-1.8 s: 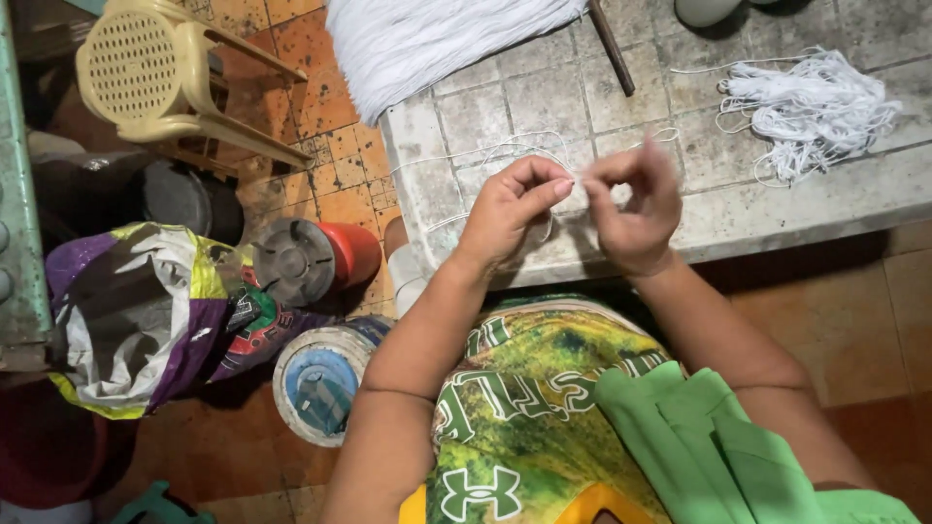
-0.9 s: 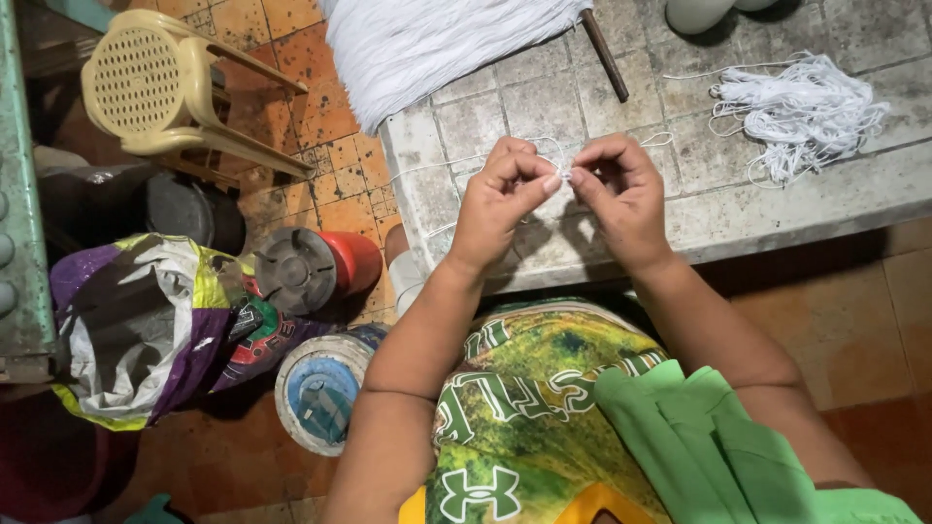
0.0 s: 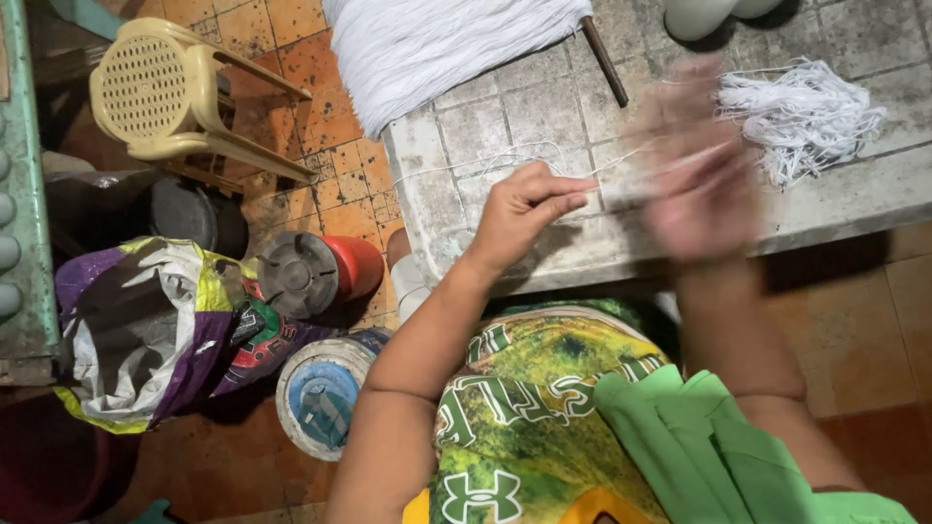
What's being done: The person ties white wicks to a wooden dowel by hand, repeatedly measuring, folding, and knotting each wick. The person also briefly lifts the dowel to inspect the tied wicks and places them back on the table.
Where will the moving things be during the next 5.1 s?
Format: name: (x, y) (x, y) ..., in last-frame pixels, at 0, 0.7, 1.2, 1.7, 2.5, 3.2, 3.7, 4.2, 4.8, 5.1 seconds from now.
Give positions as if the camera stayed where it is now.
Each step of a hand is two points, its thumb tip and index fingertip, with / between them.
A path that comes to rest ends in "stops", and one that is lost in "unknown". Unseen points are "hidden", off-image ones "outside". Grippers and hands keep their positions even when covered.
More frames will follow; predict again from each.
white wick string: (626, 157) (719, 212) (749, 227) (704, 139) (726, 212) hidden hidden hidden hidden hidden
white wick string: (488, 159) (512, 156) (524, 163) (553, 149) (597, 167) (588, 164) (589, 158) (582, 127) (580, 128) (597, 132)
left hand: (573, 191)/(580, 184) (485, 188)/(471, 185) (455, 176)/(451, 176) (445, 176)/(441, 166) (431, 158)/(454, 131) (604, 159)/(612, 117) (578, 152)/(574, 141) (561, 134)/(555, 121) (567, 136)/(564, 125) (571, 143)/(568, 132)
right hand: (745, 106)/(726, 82) (548, 171)/(555, 158) (602, 157)/(605, 154) (666, 139)/(675, 131) (789, 120)/(796, 83) (583, 158)/(595, 116) (594, 131)/(594, 128) (575, 134)/(571, 131) (577, 124)/(579, 128) (623, 107)/(613, 127)

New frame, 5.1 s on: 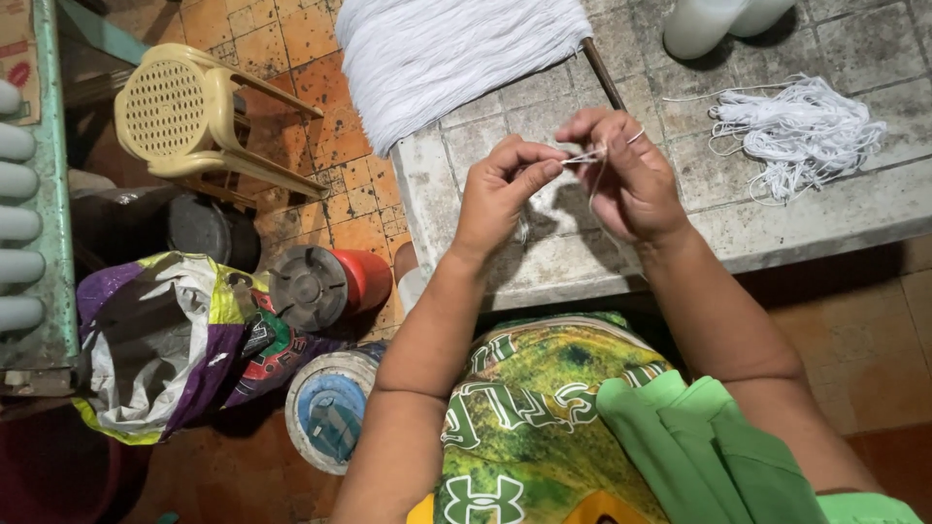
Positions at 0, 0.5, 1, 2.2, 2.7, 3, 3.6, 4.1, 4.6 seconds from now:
tangled pile of white wicks: (802, 131) (802, 131) (802, 131) (818, 114) (781, 112) stops
white wick string: (578, 159) (659, 159) (859, 217) (850, 218) (615, 202) (648, 188) (654, 185) (654, 182) (653, 178)
white wick string: hidden hidden (703, 99) (267, 328) (570, 126) (575, 150) (577, 165) stops
left hand: (566, 164)/(563, 154) (610, 207)/(625, 203) (663, 119)/(655, 115) (89, 233)/(52, 230) (528, 131)/(528, 110) (469, 160)/(465, 162) (443, 208)/(441, 212) (453, 204)/(445, 210) (450, 193)/(448, 202)
right hand: (615, 130)/(606, 149) (589, 151)/(675, 51) outside (725, 117)/(750, 37) (607, 145)/(620, 148) (705, 106)/(715, 114) (739, 91)/(734, 103) (733, 94)/(728, 105) (726, 88)/(726, 96)

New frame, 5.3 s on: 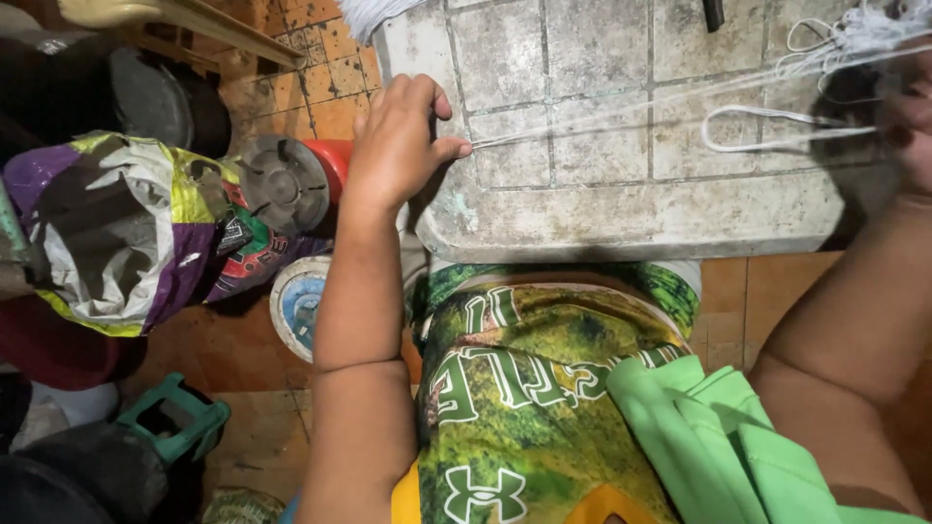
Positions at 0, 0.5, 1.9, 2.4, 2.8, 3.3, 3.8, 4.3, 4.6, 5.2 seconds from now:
tangled pile of white wicks: (881, 32) (881, 32) (881, 32) (881, 32) (881, 32) (881, 32) (881, 32) (799, 89) (786, 100) outside
white wick string: (765, 128) (775, 120) (761, 155) (817, 165) (830, 179) (830, 193) hidden hidden hidden hidden
white wick string: (655, 102) (599, 174) (645, 265) (636, 199) (628, 203) (653, 251) outside hidden hidden hidden
left hand: (470, 147)/(443, 120) (588, 156)/(607, 113) (634, 254)/(647, 245) (613, 208)/(622, 193) (612, 207)/(615, 194) (641, 227)/(647, 211) (609, 181)/(617, 160) (666, 155)/(673, 105) (682, 192)/(671, 155) (20, 126)/(63, 109)
right hand: outside/(931, 19) (631, 172)/(631, 168) (611, 200)/(584, 199) (641, 209)/(644, 200) (638, 205)/(654, 194) (617, 243)/(629, 147) outside (841, 130)/(833, 98) (811, 149)/(797, 113) outside

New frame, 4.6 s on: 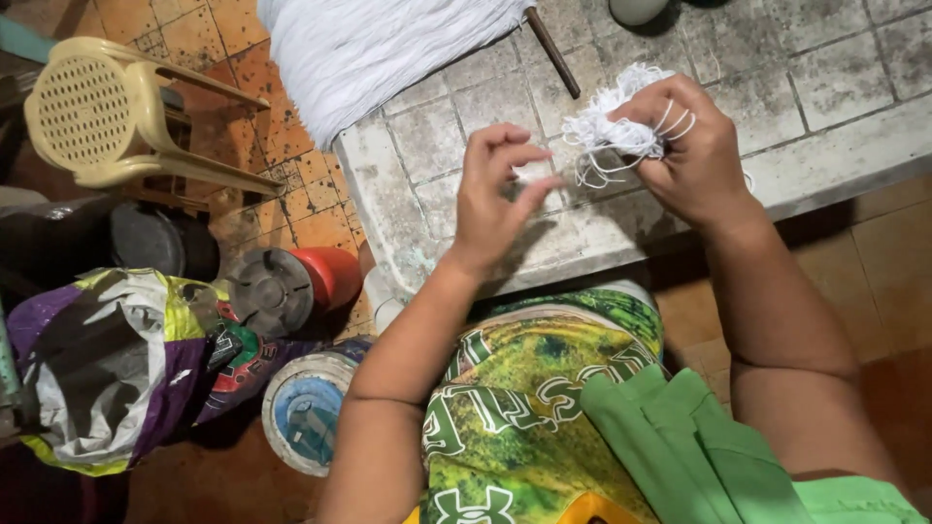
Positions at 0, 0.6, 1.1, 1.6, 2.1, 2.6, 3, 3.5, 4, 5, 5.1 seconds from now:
tangled pile of white wicks: (620, 116) (721, 55) (744, 62) stops
white wick string: hidden (425, 178) (398, 239) (495, 187) (540, 158) (546, 140) (546, 153) (597, 152) (578, 166) (581, 154) (567, 163)
left hand: (561, 180)/(547, 158) (85, 214)/(114, 202) (491, 139)/(489, 137) (421, 145)/(416, 132) (537, 173)/(542, 161) (523, 163)/(525, 163) (404, 147)/(405, 143) (508, 177)/(498, 177) (445, 186)/(438, 195) (520, 110)/(531, 101) (578, 177)/(599, 145)
right hand: (640, 139)/(614, 115) (726, 68)/(749, 29) (473, 179)/(463, 158) (564, 149)/(561, 150) (552, 145)/(542, 128) (596, 119)/(593, 144) (749, 111)/(742, 129) (752, 112)/(746, 123) (762, 117)/(754, 129) (677, 157)/(678, 138) (569, 191)/(565, 185)

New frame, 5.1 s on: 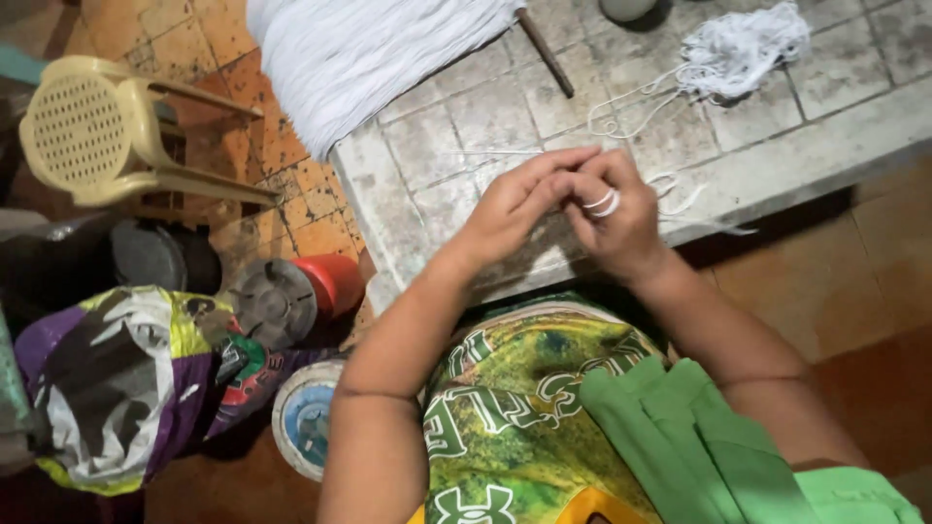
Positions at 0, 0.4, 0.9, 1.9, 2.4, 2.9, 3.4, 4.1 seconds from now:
white wick string: (561, 163) (553, 178) (538, 169) (566, 186) (671, 171) (909, 181) (829, 175) hidden
white wick string: hidden hidden hidden hidden hidden (650, 103) (461, 173) (525, 152)
left hand: (572, 178)/(592, 144) (551, 188)/(549, 173) (529, 169)/(528, 158) (541, 180)/(541, 166) (608, 195)/(627, 201) (622, 135)/(609, 127) outside (497, 152)/(504, 155)
right hand: (565, 190)/(560, 185) (567, 161)/(565, 164) (545, 177)/(548, 173) (587, 182)/(582, 201) (872, 62)/(847, 13) (727, 78)/(768, 34) (723, 92)/(727, 48) (551, 154)/(553, 156)

